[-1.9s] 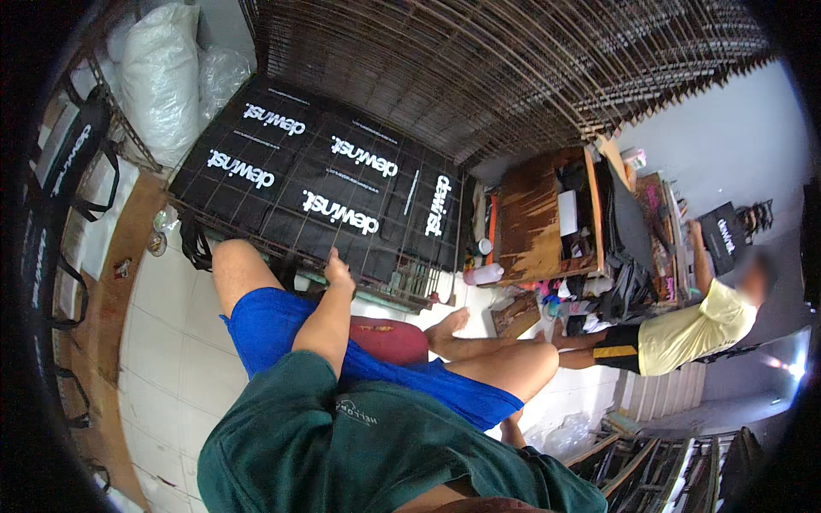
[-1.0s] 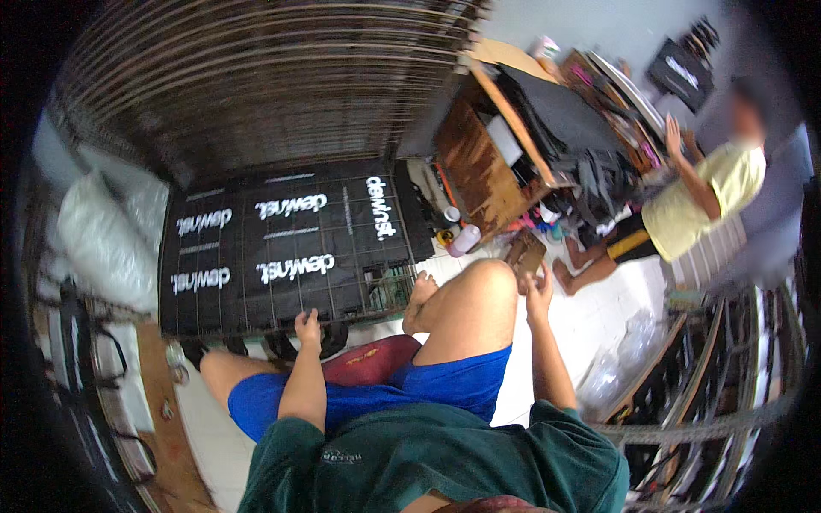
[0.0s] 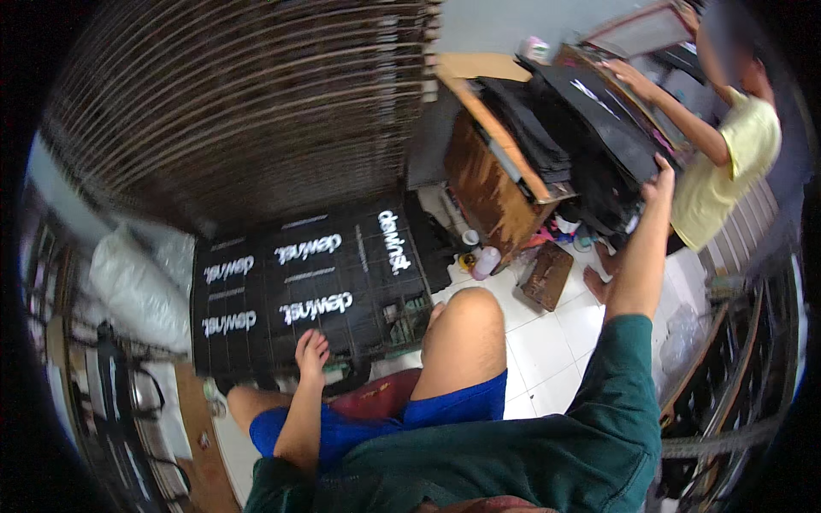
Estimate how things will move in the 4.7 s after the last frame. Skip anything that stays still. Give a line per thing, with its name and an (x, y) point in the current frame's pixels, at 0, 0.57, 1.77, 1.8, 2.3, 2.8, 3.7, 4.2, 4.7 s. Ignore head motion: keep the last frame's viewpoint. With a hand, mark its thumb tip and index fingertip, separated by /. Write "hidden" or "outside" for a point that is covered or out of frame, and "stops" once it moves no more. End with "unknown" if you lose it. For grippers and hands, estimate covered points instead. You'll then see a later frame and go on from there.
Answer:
black dewinst tote bag: (600, 113) (353, 259) (215, 288) (216, 287) (216, 276) stops
left hand: (314, 337)/(311, 334) (293, 323)/(376, 314) (199, 333)/(186, 329) (200, 332)/(188, 327) (196, 322)/(186, 317) (202, 334)/(193, 331) (214, 399)/(198, 405) (328, 393)/(295, 361) (359, 391)/(343, 370)
right hand: (650, 152)/(637, 154) (515, 111)/(535, 66) (265, 277)/(270, 256) (266, 278)/(269, 257) (265, 272)/(270, 255) (266, 273)/(271, 257) (333, 304)/(325, 285) (370, 306)/(360, 270) (452, 249)/(457, 230)

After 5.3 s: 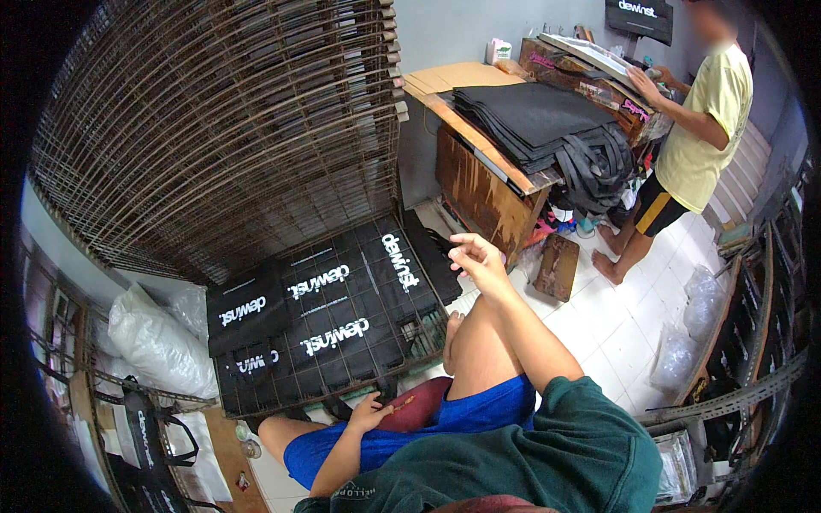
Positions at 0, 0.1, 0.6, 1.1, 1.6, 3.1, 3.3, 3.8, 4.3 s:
black dewinst tote bag: hidden hidden hidden (558, 97) (351, 210) (251, 367) stops
left hand: (393, 409)/(377, 393) (393, 409)/(377, 393) (378, 406)/(365, 393) (376, 368)/(367, 359) (336, 320)/(386, 294) (252, 422)/(245, 417) stops
right hand: (451, 253)/(453, 239) (452, 252)/(453, 238) (589, 151)/(585, 148) (625, 116)/(615, 113) (405, 126)/(416, 76) (306, 361)/(308, 340) stops

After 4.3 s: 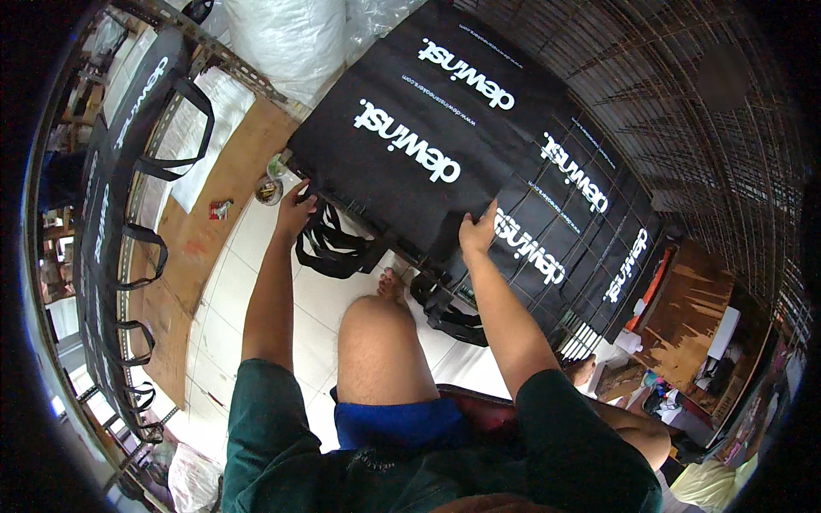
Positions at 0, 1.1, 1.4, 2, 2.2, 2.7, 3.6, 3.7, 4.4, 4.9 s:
left hand: (316, 198)/(308, 179) (397, 372)/(385, 352) (399, 365)/(386, 346) (405, 350)/(395, 327) (460, 383)/(462, 358) (496, 419)/(510, 400) (501, 394)/(503, 374) (501, 392)/(503, 373) (502, 378)/(504, 362) (570, 391)/(570, 372)
right hand: (467, 215)/(496, 201) (444, 239)/(465, 228) (441, 239)/(461, 229) (661, 302)/(677, 278) (743, 451)/(747, 448) (641, 469)/(669, 451) (606, 446)/(630, 417) (609, 449)/(633, 419) (717, 476)/(714, 458) (734, 471)/(736, 465)

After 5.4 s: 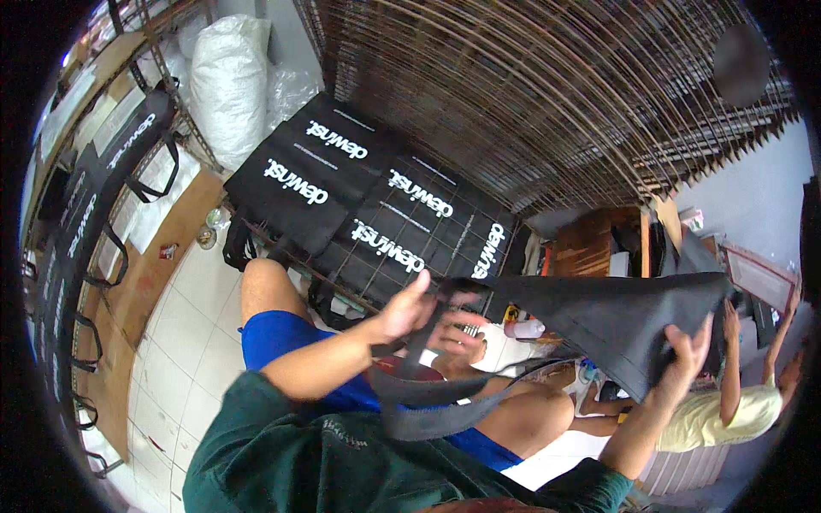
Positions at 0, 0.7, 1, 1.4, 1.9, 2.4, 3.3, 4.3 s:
black dewinst tote bag: (616, 321) (421, 181) (418, 191) (421, 185) (424, 190) stops
left hand: (429, 269)/(476, 299) (370, 199)/(365, 189) (381, 214)/(370, 208) (384, 211)/(375, 198) (383, 215)/(373, 204) (373, 233)/(361, 218) (399, 367)/(407, 325) (379, 360)/(380, 333)
right hand: (674, 328)/(697, 294) (478, 237)/(488, 225) (469, 239)/(483, 228) (473, 233)/(483, 219) (470, 240)/(478, 233) (469, 242)/(477, 234) (490, 234)/(493, 216) (502, 353)/(510, 318)

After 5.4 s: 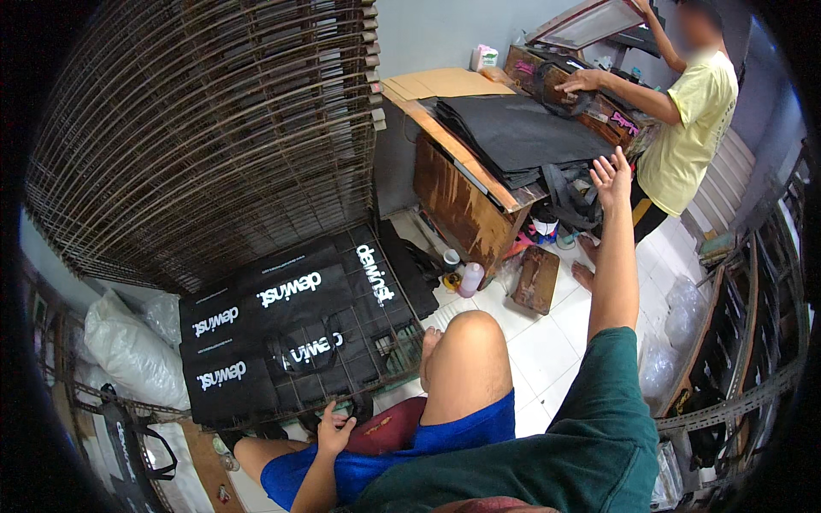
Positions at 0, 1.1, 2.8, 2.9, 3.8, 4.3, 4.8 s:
black dewinst tote bag: hidden (281, 323) (312, 350) (312, 351) (316, 346) (306, 348) (303, 350)
left hand: (355, 421)/(334, 403) (256, 393)/(267, 377) (312, 412)/(301, 406) (312, 413)/(301, 407) (316, 416)/(306, 410) (297, 402)/(281, 401) (372, 442)/(359, 417)
right hand: (620, 147)/(612, 156) (325, 253)/(323, 214) (376, 343)/(378, 323) (375, 343)/(378, 323) (381, 340)/(381, 322) (374, 337)/(375, 320) (353, 272)/(342, 251)

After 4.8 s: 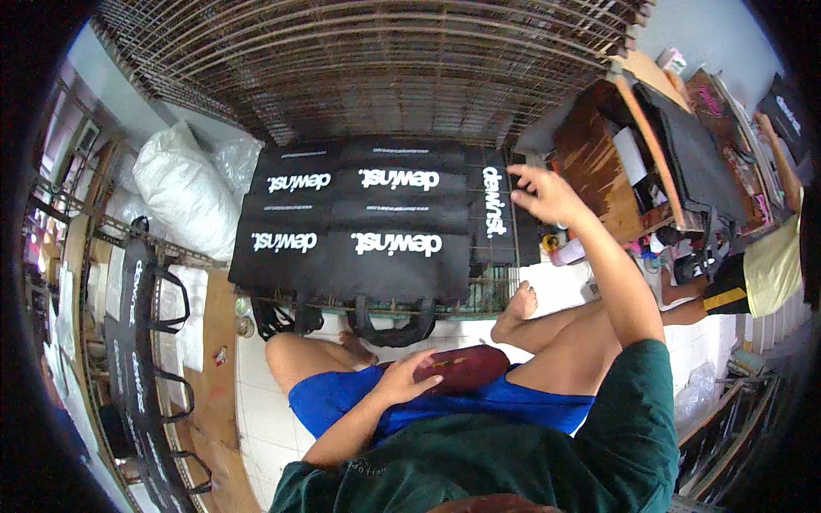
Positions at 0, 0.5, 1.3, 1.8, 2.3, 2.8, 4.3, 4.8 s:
black dewinst tote bag: hidden hidden hidden hidden (772, 177) (716, 244) (492, 261) (511, 197)
left hand: (437, 379)/(435, 348) (423, 354)/(409, 329) (418, 335)/(408, 323) (432, 357)/(425, 345) (481, 267)/(475, 230) (477, 321)/(462, 248) (390, 258)/(407, 238) (464, 219)/(461, 205)
right hand: (518, 203)/(513, 174) (502, 318)/(487, 277) (685, 214)/(688, 211) (773, 245)/(748, 238) unknown

